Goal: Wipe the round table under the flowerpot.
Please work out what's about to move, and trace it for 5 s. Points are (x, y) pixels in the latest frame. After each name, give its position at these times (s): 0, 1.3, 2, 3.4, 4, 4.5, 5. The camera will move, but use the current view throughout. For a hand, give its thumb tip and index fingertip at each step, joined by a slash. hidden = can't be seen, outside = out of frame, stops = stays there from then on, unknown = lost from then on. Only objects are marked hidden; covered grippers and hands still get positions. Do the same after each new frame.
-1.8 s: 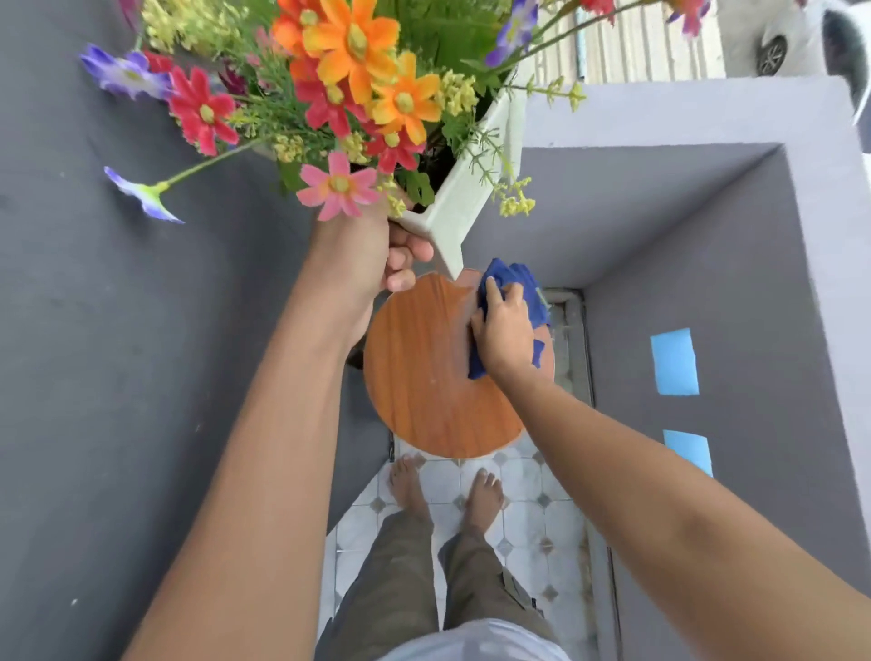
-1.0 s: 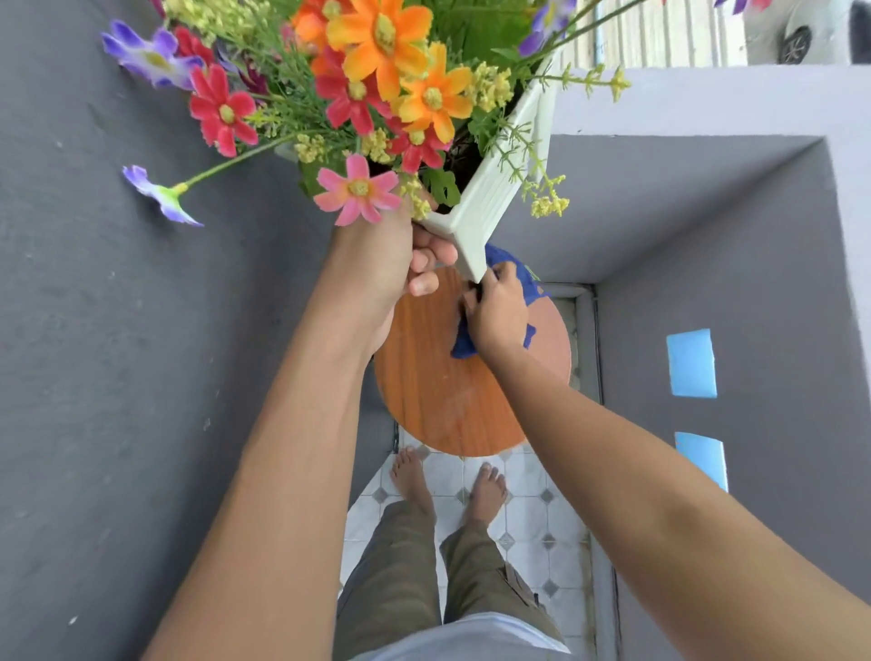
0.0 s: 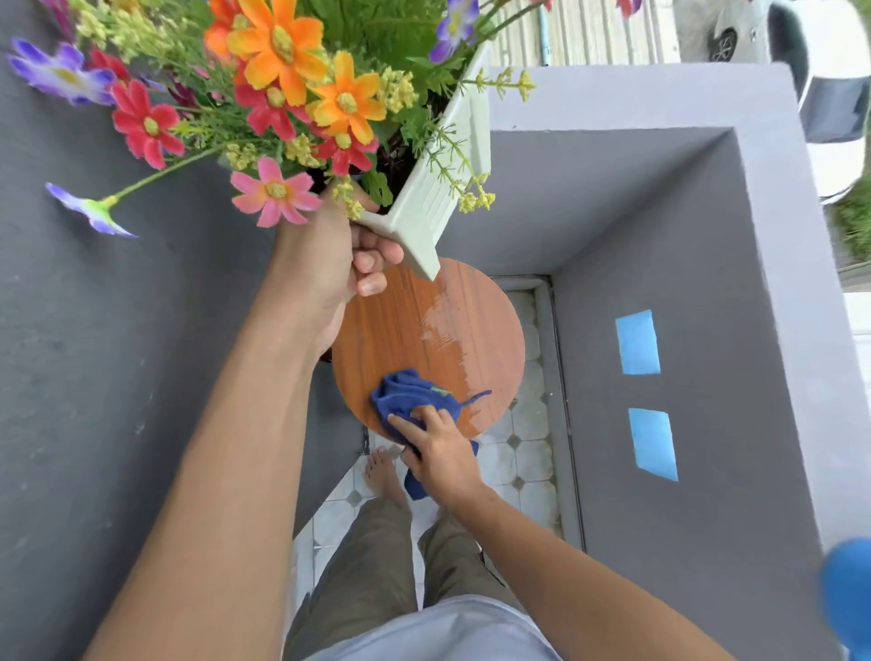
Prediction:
white flowerpot with colorful flowers: (327, 109) (319, 118) (312, 115) (379, 167) (430, 277) (460, 343) (470, 356)
dark blue rag: (419, 416) (484, 343) (454, 318) (458, 357) (540, 432) (584, 484) (671, 537)
left hand: (349, 211)/(376, 218) (348, 220)/(374, 223) (340, 218)/(362, 221) (388, 279)/(415, 273) unknown
right hand: (408, 447)/(393, 417) (464, 362)/(464, 328) (436, 332)/(430, 305) (442, 378)/(437, 347) (563, 417)/(557, 394) (602, 465)/(599, 430) (691, 514)/(695, 475)

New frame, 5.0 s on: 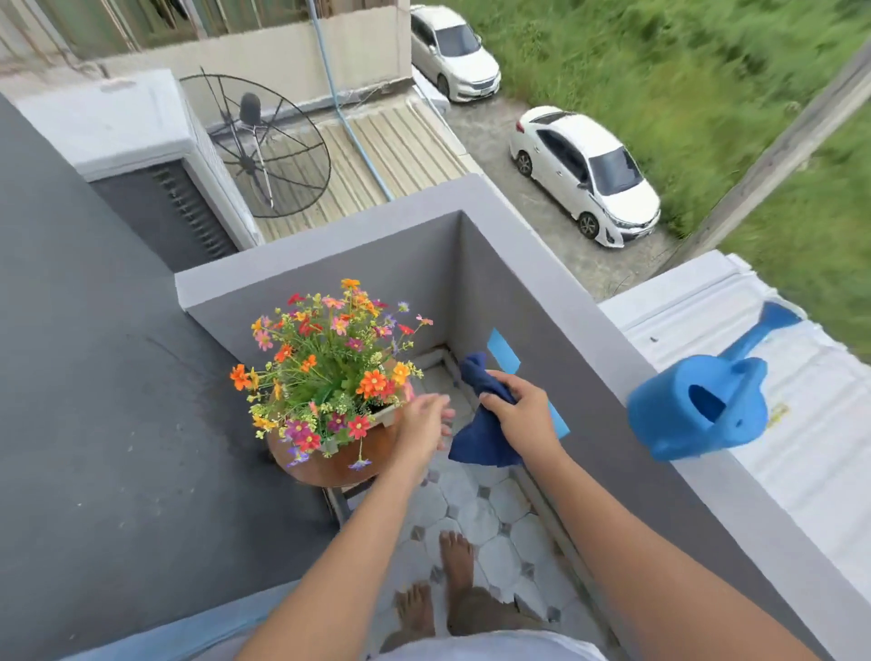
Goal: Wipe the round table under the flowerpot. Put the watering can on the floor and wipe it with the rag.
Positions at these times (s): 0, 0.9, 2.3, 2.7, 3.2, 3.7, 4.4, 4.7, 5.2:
dark blue rag: (485, 420) outside outside outside (851, 406) (605, 364) (493, 434) (483, 435) (459, 423)
blue watering can: (697, 406) (697, 406) (702, 423) (700, 398) (702, 399) (506, 373) (448, 419) stops
left hand: (442, 401)/(447, 403) (820, 416)/(815, 438) (770, 375)/(737, 378) (770, 383)/(772, 410) (700, 340)/(716, 355) (496, 343)/(514, 362) (445, 412)/(448, 428) (440, 411)/(442, 425) (427, 404)/(437, 417)
right hand: (487, 400)/(476, 377) outside outside outside (867, 372)/(866, 350) (605, 340)/(596, 324) (489, 415)/(494, 410) (482, 424)/(486, 414) (458, 422)/(455, 408)

